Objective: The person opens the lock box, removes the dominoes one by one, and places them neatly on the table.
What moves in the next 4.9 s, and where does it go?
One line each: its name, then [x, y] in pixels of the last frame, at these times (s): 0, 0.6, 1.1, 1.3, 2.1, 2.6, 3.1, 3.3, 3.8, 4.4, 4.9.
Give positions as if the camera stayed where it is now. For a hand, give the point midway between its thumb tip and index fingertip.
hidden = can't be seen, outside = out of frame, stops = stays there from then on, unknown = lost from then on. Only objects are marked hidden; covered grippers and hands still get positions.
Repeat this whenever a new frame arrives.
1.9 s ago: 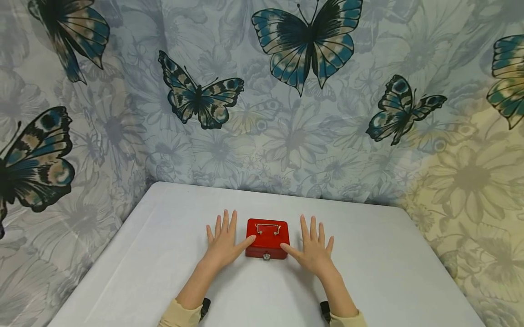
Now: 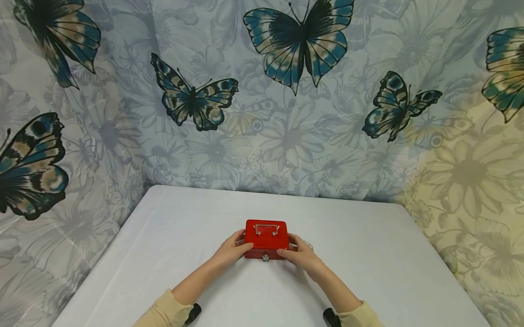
left hand: [255, 238] [259, 240] [258, 240] [258, 240] [255, 235] [256, 231] [256, 229] [256, 228] [257, 227] stops
right hand: [288, 243] [288, 243] [288, 243] [288, 243] [286, 239] [286, 237] [289, 229] [289, 226] stops

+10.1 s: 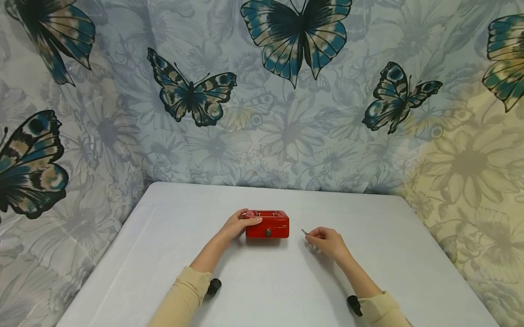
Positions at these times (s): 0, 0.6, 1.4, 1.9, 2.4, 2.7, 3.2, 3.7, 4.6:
small silver keys on a ring: [308, 236] [296, 234] [277, 240] [273, 242] [270, 238] [269, 241] [267, 240] stops
right hand: [316, 239] [304, 234] [286, 240] [283, 243] [280, 242] [279, 240] [276, 239] stops

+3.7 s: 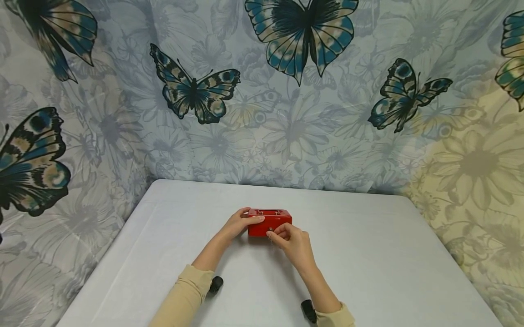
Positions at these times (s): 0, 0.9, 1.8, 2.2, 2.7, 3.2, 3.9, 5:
red metal lock box: [270, 223] [270, 223] [270, 223] [270, 223] [270, 224] [269, 225] [271, 228] [270, 234]
small silver keys on a ring: [269, 236] [270, 236] [270, 235] [270, 234] [269, 235] [266, 263] stops
right hand: [278, 236] [277, 236] [277, 238] [278, 238] [278, 239] [298, 220] [296, 231] [297, 238]

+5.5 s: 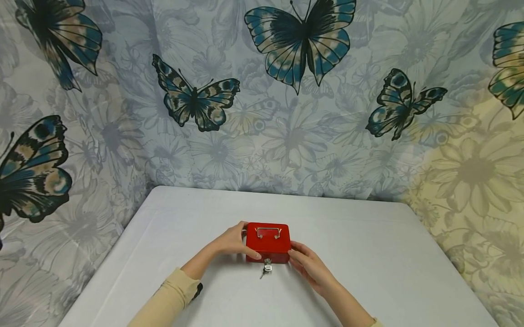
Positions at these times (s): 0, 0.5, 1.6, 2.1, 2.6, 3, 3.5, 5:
right hand: [296, 247] [294, 244] [286, 242] [286, 242] [285, 240] [285, 235] [286, 228] [292, 211]

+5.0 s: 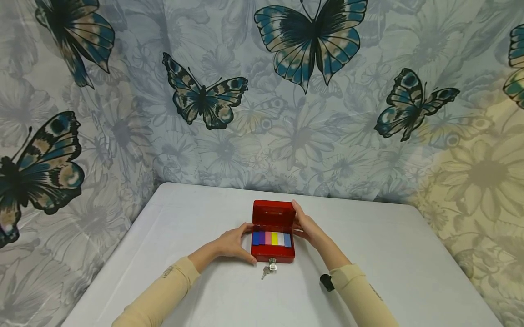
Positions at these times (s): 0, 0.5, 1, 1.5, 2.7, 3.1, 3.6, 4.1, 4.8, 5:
right hand: [297, 210] [298, 209] [299, 209] [305, 214] [279, 236] [270, 240] [264, 242] stops

